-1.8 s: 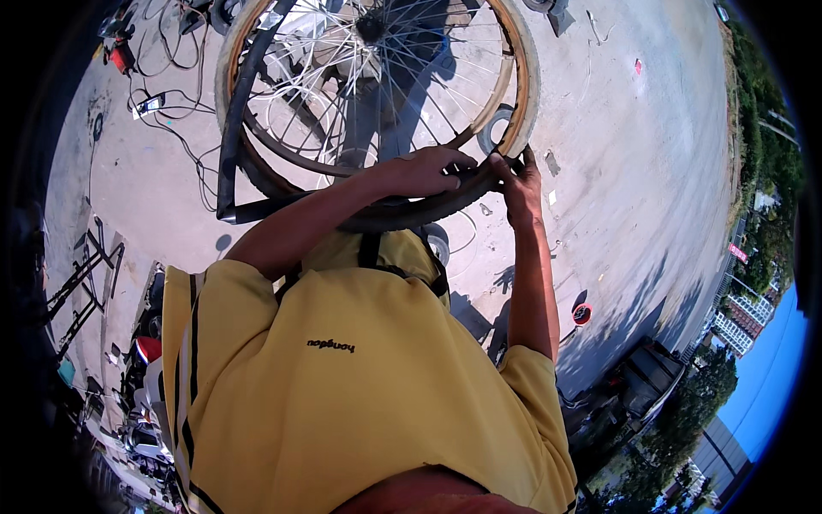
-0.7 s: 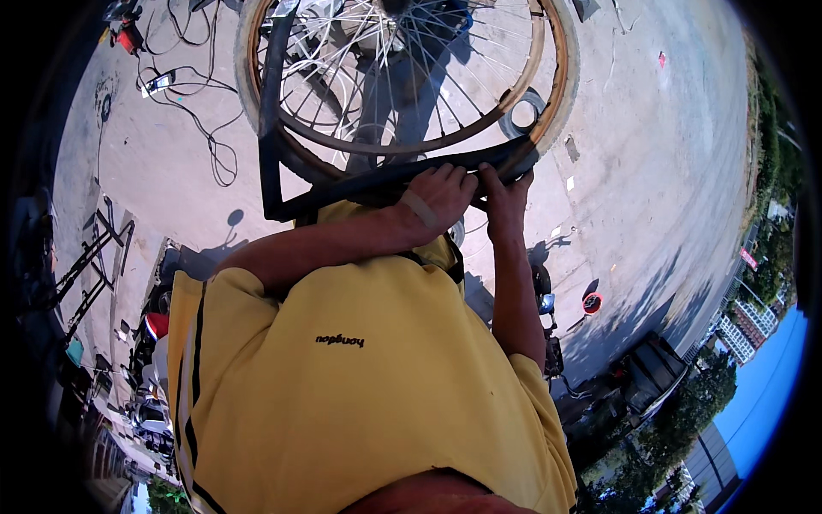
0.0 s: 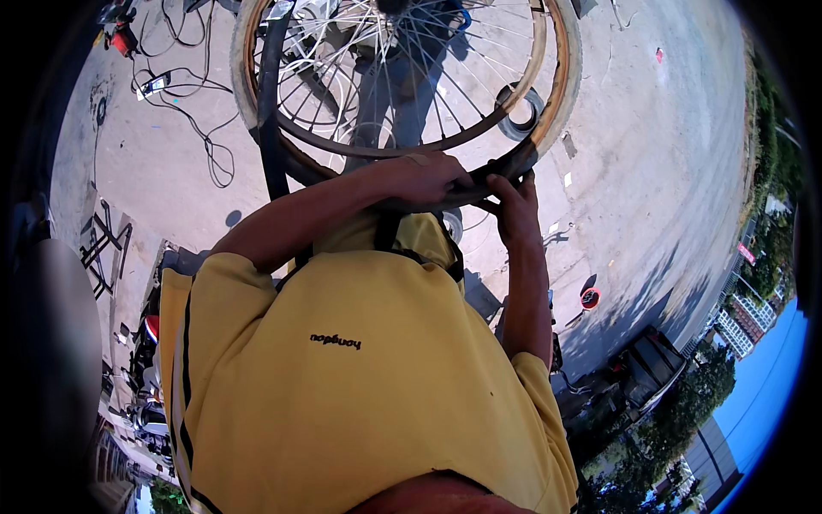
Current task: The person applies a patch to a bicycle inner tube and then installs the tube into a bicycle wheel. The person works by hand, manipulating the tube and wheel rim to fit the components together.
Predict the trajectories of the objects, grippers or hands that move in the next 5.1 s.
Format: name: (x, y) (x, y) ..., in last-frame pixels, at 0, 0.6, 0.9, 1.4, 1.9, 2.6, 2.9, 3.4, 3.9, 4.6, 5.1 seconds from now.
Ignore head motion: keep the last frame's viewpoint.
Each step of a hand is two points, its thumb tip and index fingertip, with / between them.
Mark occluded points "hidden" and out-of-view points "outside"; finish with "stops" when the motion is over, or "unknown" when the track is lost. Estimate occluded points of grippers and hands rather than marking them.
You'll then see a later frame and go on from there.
worn bicycle tire with tan sidewalls: (563, 96) (569, 81) (563, 86) (558, 91) (559, 92) (556, 101) (556, 97) (556, 82) (561, 82) (556, 93) (554, 84)
black rubber inner tube: (276, 186) (312, 146) (378, 210) (252, 150) (259, 161) (271, 170) (273, 177) (421, 150) (447, 149) (319, 130) (425, 144)
left hand: (444, 188)/(458, 189) (374, 225)/(392, 176) (341, 205)/(350, 185) (384, 165)/(414, 147) (417, 176)/(447, 169) (438, 193)/(453, 186) (450, 197)/(474, 164) (388, 162)/(413, 131) (412, 160)/(434, 143) (432, 187)/(459, 158) (389, 145)/(406, 125)
right hand: (491, 177)/(506, 160) (534, 141)/(538, 134) (512, 152)/(519, 141) (475, 155)/(512, 143) (486, 167)/(514, 142) (491, 164)/(513, 142) (497, 162)/(504, 149) (457, 167)/(472, 155) (474, 158)/(487, 146) (484, 150)/(502, 141) (460, 163)/(493, 147)

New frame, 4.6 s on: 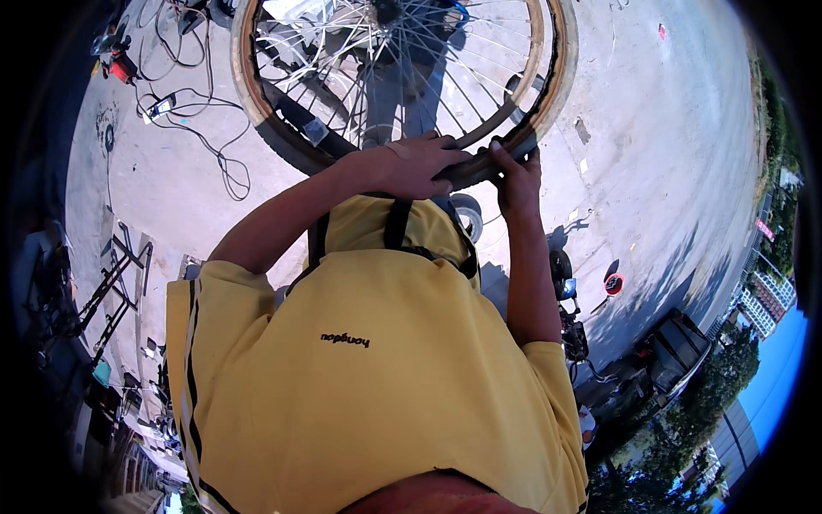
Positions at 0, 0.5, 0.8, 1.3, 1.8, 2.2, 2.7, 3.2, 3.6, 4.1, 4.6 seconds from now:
worn bicycle tire with tan sidewalls: (560, 84) (557, 75) (558, 80) (565, 78) (552, 93) (556, 92) (568, 72) (568, 82) (569, 83) (566, 88) (545, 96)
black rubber inner tube: (327, 141) (434, 147) (438, 154) (454, 163) (310, 153) (316, 158) (430, 179) (432, 166) (434, 158) (444, 174) (438, 190)
left hand: (444, 189)/(468, 158) (398, 151)/(412, 130) (395, 169)/(416, 148) (410, 172)/(428, 169) (418, 191)/(428, 193) (453, 196)/(477, 160) (377, 215)/(395, 192) (390, 206)/(401, 178) (408, 199)/(416, 183) (403, 180)/(416, 163) (407, 202)/(413, 194)
right hand: (494, 148)/(511, 137) (471, 162)/(502, 143) (457, 159)/(490, 149) (476, 167)/(497, 146) (480, 170)/(503, 143) (484, 161)/(515, 135) (532, 127)/(532, 119) (530, 129)/(538, 121) (452, 172)/(474, 161) (458, 188)/(469, 170) (457, 187)/(464, 163)

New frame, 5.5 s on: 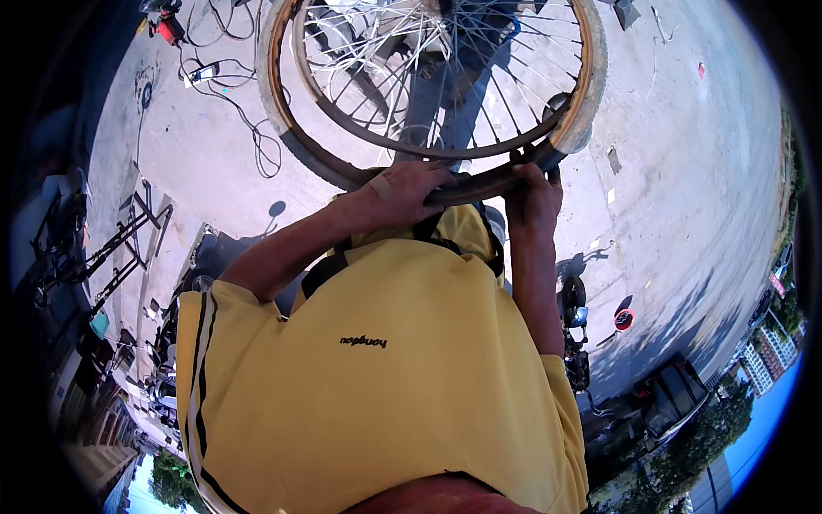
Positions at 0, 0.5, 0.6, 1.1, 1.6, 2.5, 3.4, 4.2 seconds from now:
worn bicycle tire with tan sidewalls: (590, 96) (596, 86) (594, 78) (586, 71) (580, 67) (632, 53) (641, 70) (634, 25)
black rubber inner tube: (460, 180) (442, 171) (438, 170) (440, 179) hidden hidden hidden hidden
left hand: (439, 208)/(453, 178) (408, 193)/(423, 165) (401, 195)/(416, 165) (410, 208)/(421, 184) (403, 194)/(401, 177) (333, 118)/(350, 125) (324, 36)/(297, 34) (312, 44)/(296, 53)
right hand: (517, 166)/(535, 146) (525, 156)/(536, 147) (527, 155)/(534, 146) (531, 149)/(532, 139) (531, 145)/(533, 142) (599, 123)/(595, 119) (619, 103)/(619, 96) (566, 116)/(608, 113)

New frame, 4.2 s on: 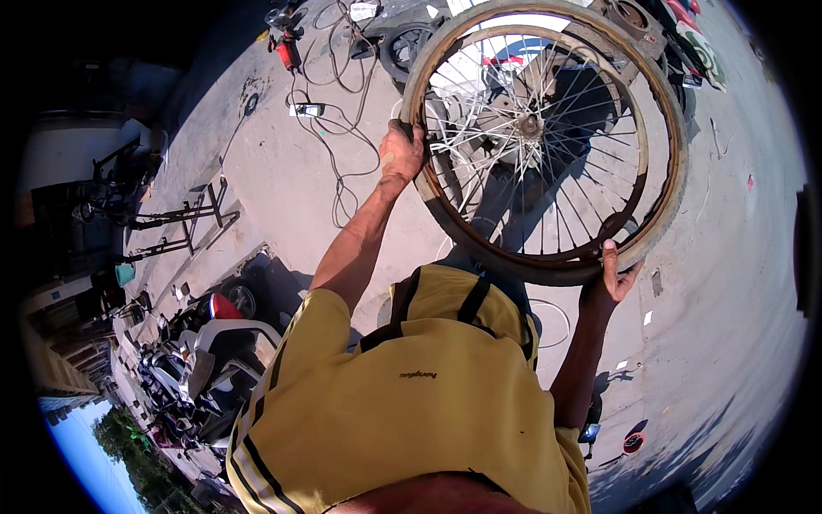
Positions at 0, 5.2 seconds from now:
left hand: (418, 127)/(402, 129) (579, 93)/(548, 54)

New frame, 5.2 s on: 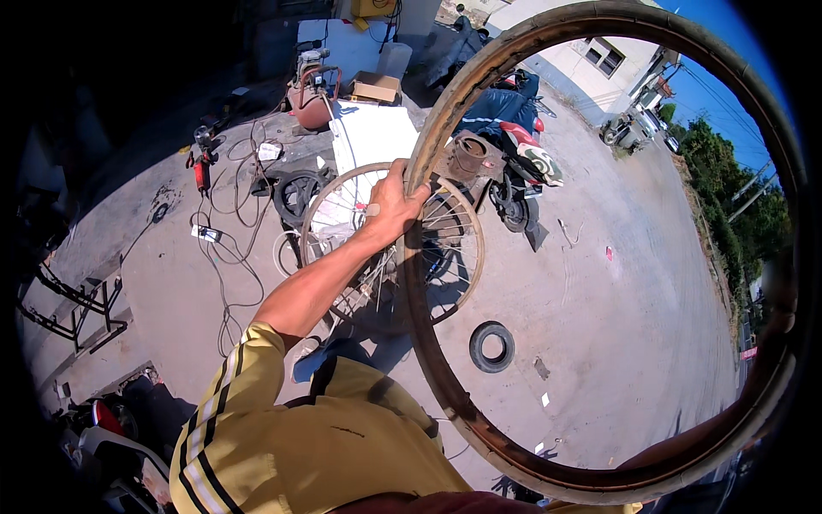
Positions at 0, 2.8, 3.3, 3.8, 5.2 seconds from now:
worn bicycle tire with tan sidewalls: (758, 103) (538, 373) (543, 368) (523, 385) (515, 297)
black rubber inner tube: hidden (596, 388) (605, 382) (558, 392) hidden

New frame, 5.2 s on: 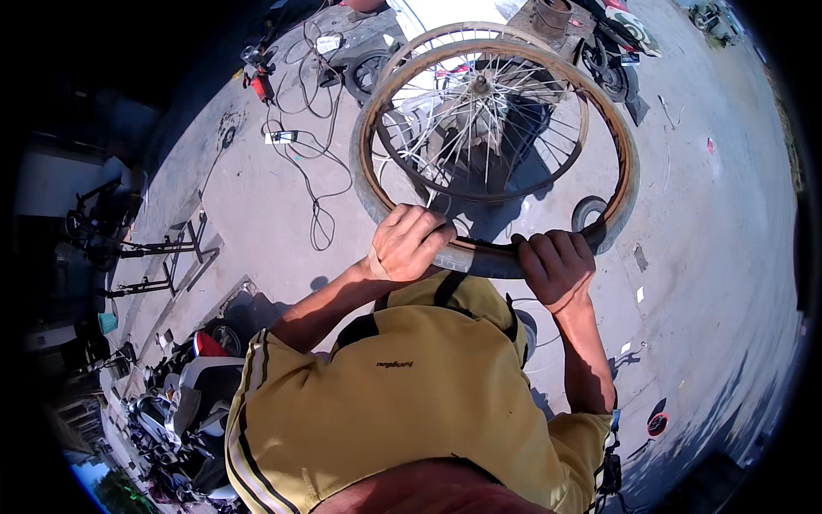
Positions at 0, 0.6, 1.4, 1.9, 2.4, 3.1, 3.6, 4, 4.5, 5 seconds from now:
worn bicycle tire with tan sidewalls: (629, 167) (611, 184) (622, 167) (622, 162) (628, 171) (627, 184) (606, 186) (587, 160) (578, 144) (576, 141)
left hand: (441, 249)/(447, 226) (453, 258)/(454, 257) (372, 174)/(381, 165) (376, 129)/(384, 120) (380, 112)/(397, 101) (473, 259)/(485, 221) (424, 240)/(434, 232) (367, 218)/(373, 206) (423, 260)/(431, 245) (430, 265)/(439, 251)
right hand: (528, 247)/(527, 245) (512, 274)/(508, 260) (527, 278)/(524, 268) (525, 291)/(521, 277) (528, 284)/(521, 273) (518, 268)/(517, 258) (548, 251)/(548, 241) (562, 219)/(558, 209) (540, 232)/(537, 223) (542, 240)/(537, 230)

